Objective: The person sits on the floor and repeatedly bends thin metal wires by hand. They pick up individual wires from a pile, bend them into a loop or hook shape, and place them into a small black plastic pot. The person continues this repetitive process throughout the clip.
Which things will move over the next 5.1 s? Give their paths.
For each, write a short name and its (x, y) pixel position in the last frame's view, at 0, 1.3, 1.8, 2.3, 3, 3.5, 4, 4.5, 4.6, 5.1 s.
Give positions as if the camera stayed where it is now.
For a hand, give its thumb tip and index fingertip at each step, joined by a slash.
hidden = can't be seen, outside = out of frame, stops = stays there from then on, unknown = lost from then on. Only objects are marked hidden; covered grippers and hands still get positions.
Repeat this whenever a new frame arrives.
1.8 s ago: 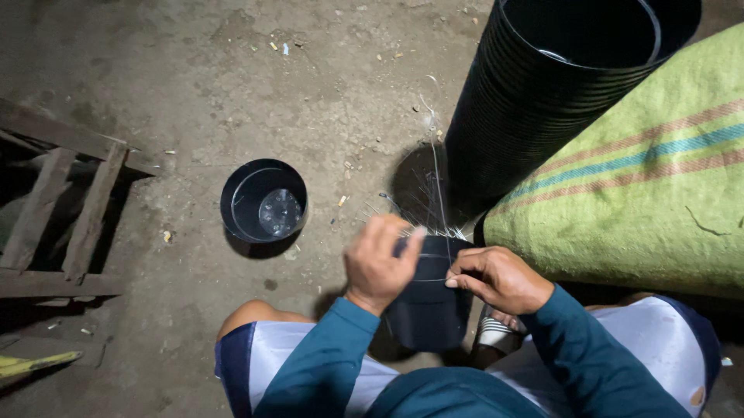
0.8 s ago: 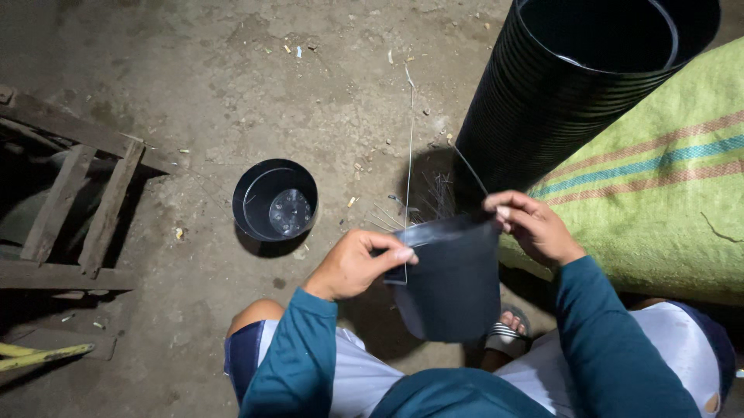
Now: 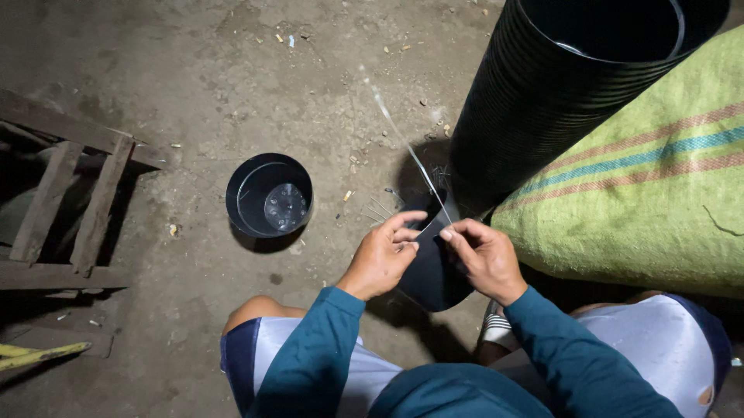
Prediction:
small black plastic pot: (432, 258) (427, 268) (425, 280) (424, 286) (420, 282) (424, 265) (436, 284) (417, 249) (417, 251) (416, 256)
looped thin wire hanger: (413, 157) (428, 186) (417, 196) (404, 200) (419, 177) (414, 172) (426, 177) (406, 171) (408, 168) (425, 168)
left hand: (416, 248)/(426, 224) (418, 248)/(422, 240) (420, 247)/(429, 238) (426, 241)/(428, 234) (431, 248)/(433, 243) (432, 251)/(430, 244) (442, 257)/(437, 230) (430, 232)/(430, 238) (427, 234)/(427, 237) (442, 244)/(439, 241)
right hand: (445, 237)/(444, 238) (450, 234)/(452, 236) (437, 241)/(441, 237) (437, 254)/(437, 243) (436, 257)/(441, 251) (441, 260)/(447, 249) (447, 248)/(450, 249) (442, 253)/(443, 252) (445, 253)/(444, 255) (437, 250)/(451, 247)

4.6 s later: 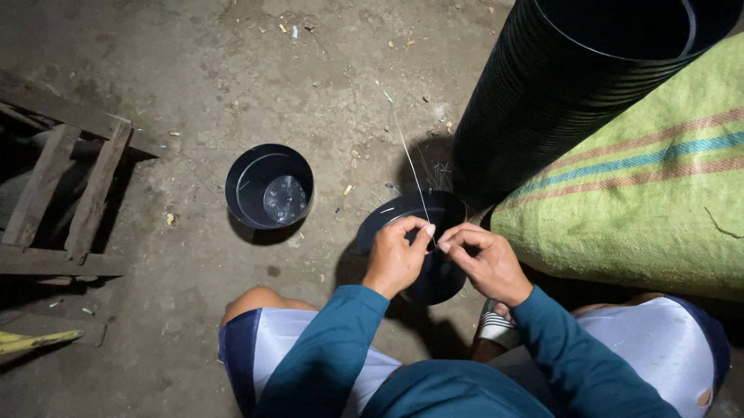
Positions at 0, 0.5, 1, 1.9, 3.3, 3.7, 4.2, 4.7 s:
small black plastic pot: (418, 246) (417, 251) (424, 268) (417, 237) (274, 165) (268, 187) stops
looped thin wire hanger: (410, 163) (428, 163) (435, 167) (392, 204) (224, 153) (213, 157) (200, 163) (187, 169)
left hand: (429, 229)/(428, 232) (444, 239)/(441, 236) (440, 239)/(437, 238) (382, 180)/(378, 177) (187, 132)/(191, 113) (172, 175)/(130, 153) (225, 158)/(175, 131) (365, 178)/(341, 140)
right hand: (447, 248)/(445, 250) (438, 245)/(453, 243) (445, 272)/(440, 260) (419, 283)/(417, 280) (330, 220)/(318, 210) (312, 240)/(299, 224) (625, 265)/(634, 253) (655, 279)/(624, 281)

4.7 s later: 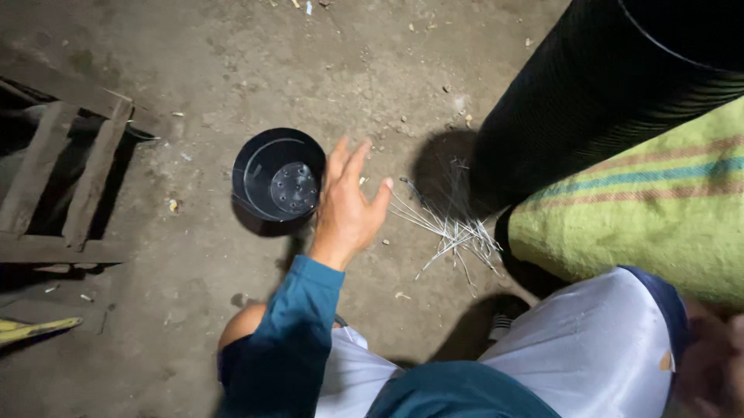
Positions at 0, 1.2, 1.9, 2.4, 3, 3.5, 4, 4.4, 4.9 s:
left hand: (391, 183)/(365, 138) (412, 205)/(411, 177) (461, 233)/(466, 223) (458, 235)/(462, 227) (455, 231)/(457, 227) (458, 229)/(459, 218) (452, 221)/(449, 207) (445, 211)/(453, 206) (443, 211)/(450, 203)
right hand: (699, 306)/(659, 301) (461, 225)/(460, 218) (503, 218)/(492, 196) (483, 249)/(474, 257) (483, 251)/(477, 260) (479, 244)/(467, 237) (480, 249)/(471, 255) (489, 246)/(481, 256) (491, 242)/(482, 252)

